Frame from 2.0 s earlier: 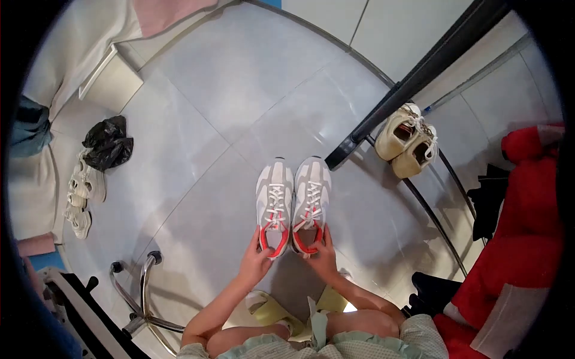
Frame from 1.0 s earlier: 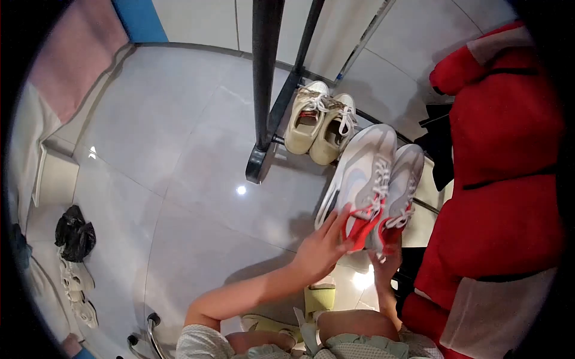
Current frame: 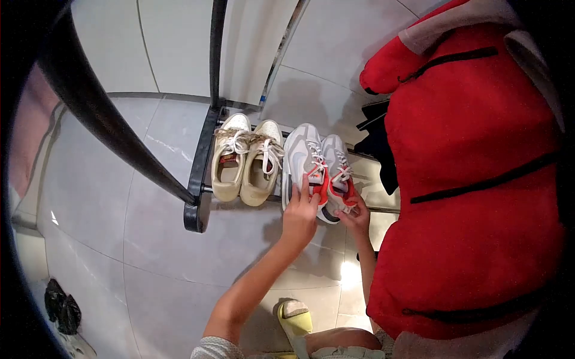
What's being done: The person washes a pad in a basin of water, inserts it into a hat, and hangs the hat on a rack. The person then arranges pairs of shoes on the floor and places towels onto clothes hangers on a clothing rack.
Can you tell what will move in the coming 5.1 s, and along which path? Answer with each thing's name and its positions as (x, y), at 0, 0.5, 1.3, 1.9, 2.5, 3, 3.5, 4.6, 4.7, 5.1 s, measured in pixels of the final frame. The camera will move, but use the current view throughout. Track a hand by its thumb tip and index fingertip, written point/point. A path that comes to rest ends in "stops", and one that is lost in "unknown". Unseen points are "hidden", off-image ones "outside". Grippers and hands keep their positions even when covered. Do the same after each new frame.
left hand: (310, 207)/(315, 195) (301, 222)/(306, 193) (148, 314)/(134, 302) unknown
right hand: (336, 212)/(346, 201) (334, 216)/(353, 202) (169, 292)/(154, 283) unknown

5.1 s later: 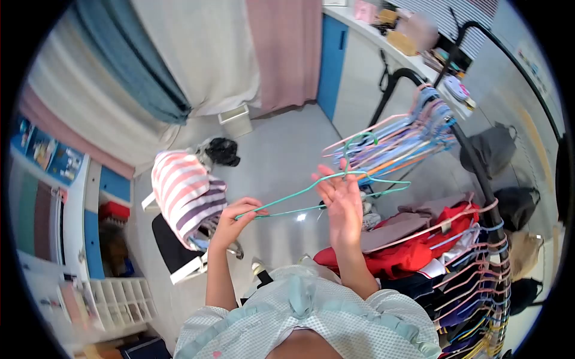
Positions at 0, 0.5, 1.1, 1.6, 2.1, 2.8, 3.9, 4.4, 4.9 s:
green clothes hanger: (328, 187) (232, 195) (211, 190) (191, 188) (155, 184) (209, 190) (277, 208) (266, 206) (226, 193)
pink and white striped towel: (178, 188) (178, 188) (173, 186) (161, 196) (167, 215) (211, 211) (273, 243) (265, 229) (247, 225)
left hand: (256, 215)/(264, 213) (178, 219)/(185, 218) (179, 189)/(174, 181) (126, 194)/(131, 191) (144, 222)/(142, 200) (203, 217)/(210, 208) (244, 229)/(242, 216) (232, 245)/(236, 244) (214, 250)/(225, 250)
right hand: (338, 194)/(343, 160) (207, 209)/(215, 183) (193, 196)/(195, 190) (169, 205)/(175, 189) (141, 201)/(141, 190) (207, 199)/(210, 203) (276, 198)/(285, 212) (230, 217)/(249, 218) (238, 214)/(244, 204)

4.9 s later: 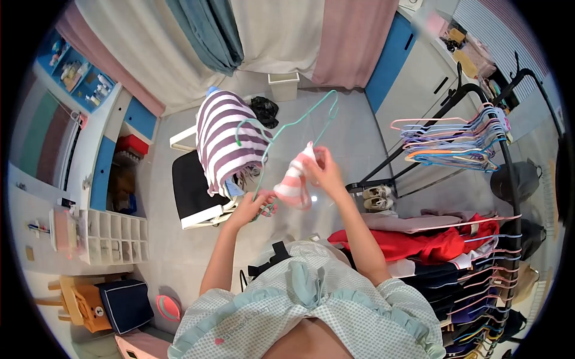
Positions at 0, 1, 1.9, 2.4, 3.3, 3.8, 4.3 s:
green clothes hanger: (292, 139) (243, 127) (259, 160) (265, 169) (293, 143) (320, 134) (317, 167)
pink and white striped towel: (296, 180) (258, 192) (264, 188) (252, 204) (278, 185) (283, 165) (311, 157)
left hand: (266, 193)/(275, 197) (238, 204)/(245, 189) (210, 212)/(215, 190) (208, 210)/(218, 199) (235, 158)/(236, 147) (277, 188)/(273, 163) (292, 222)/(298, 207)
right hand: (306, 161)/(312, 154) (294, 174)/(267, 168) (321, 155)/(320, 156) (296, 174)/(306, 151) (329, 162)/(330, 159) (325, 163)/(321, 155) (311, 170)/(308, 164)

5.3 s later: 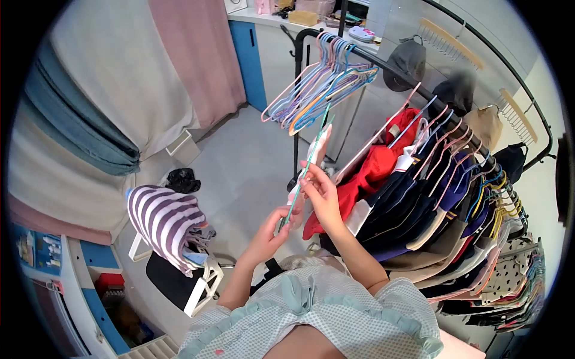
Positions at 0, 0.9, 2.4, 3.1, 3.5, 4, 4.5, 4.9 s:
green clothes hanger: (307, 166) (376, 118) (380, 129) stops
pink and white striped towel: (310, 171) (367, 130) (366, 142) stops
blue clothes hanger: (332, 101) (332, 101) (337, 93) (339, 96) (319, 127) (275, 181) (227, 210) (212, 208)
left hand: (289, 226)/(294, 218) (353, 149)/(358, 142) (309, 119)/(309, 109) (288, 116)/(293, 117) (260, 165)/(267, 167) (226, 235)/(234, 234) (188, 241)/(186, 239) (180, 221)/(177, 210)
right hand: (303, 183)/(303, 163) (377, 125)/(387, 110) (314, 108)/(329, 97) (323, 105)/(340, 90) (329, 122)/(326, 105) (277, 185)/(275, 158) (211, 214)/(214, 198) (199, 218)/(199, 208)

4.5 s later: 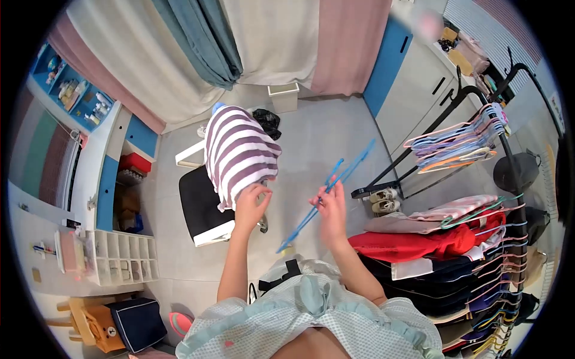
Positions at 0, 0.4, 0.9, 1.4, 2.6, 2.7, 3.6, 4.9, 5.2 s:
blue clothes hanger: (328, 193) (300, 174) (284, 171) (271, 160) (237, 148) (235, 149) (196, 176) (357, 216) (360, 232)
purple and white striped towel: (239, 154) (237, 151) (239, 151) (237, 150) (217, 151) (204, 152) (208, 199) (332, 184) (336, 158)
pink and white striped towel: hidden hidden hidden (269, 181) (249, 173) (250, 173) (241, 157) stops
left hand: (270, 195)/(268, 192) (264, 167)/(269, 156) (260, 161)/(258, 158) (217, 139)/(222, 139) (170, 140)/(184, 134) (155, 147)/(167, 138) (144, 184)/(162, 171) (322, 166)/(331, 161) (329, 144)/(348, 135)
right hand: (323, 193)/(330, 177) (296, 182)/(300, 172) (290, 178)/(290, 171) (265, 170)/(274, 157) (249, 160)/(249, 154) (247, 163)/(246, 157) (211, 208)/(211, 181) (378, 210)/(359, 208) (373, 219)/(356, 224)

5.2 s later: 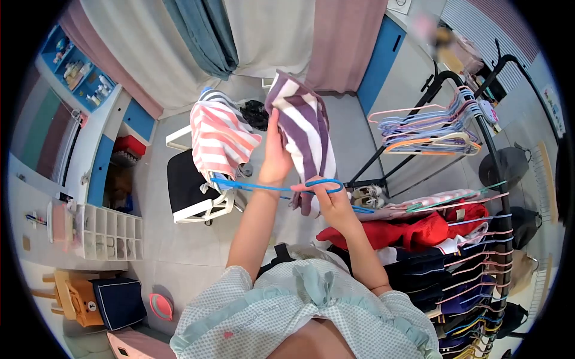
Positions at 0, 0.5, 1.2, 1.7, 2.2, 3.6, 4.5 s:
blue clothes hanger: (292, 190) (311, 173) (317, 165) (317, 159) (287, 127) (248, 137) (264, 140)
purple and white striped towel: (304, 139) (317, 213) (307, 182) (299, 190) (279, 171) (249, 166) (252, 170)
left hand: (275, 110)/(296, 104) (305, 166)/(296, 164) (256, 173)/(255, 167) (265, 173)/(266, 172) (229, 163)/(232, 165) (198, 159)/(198, 161) (218, 140)/(220, 130)
right hand: (314, 184)/(298, 189) (326, 161)/(314, 166) (342, 149)/(330, 160) (315, 138)/(309, 141) (328, 152)/(333, 146) (318, 149)/(323, 142) (308, 163)/(313, 160)

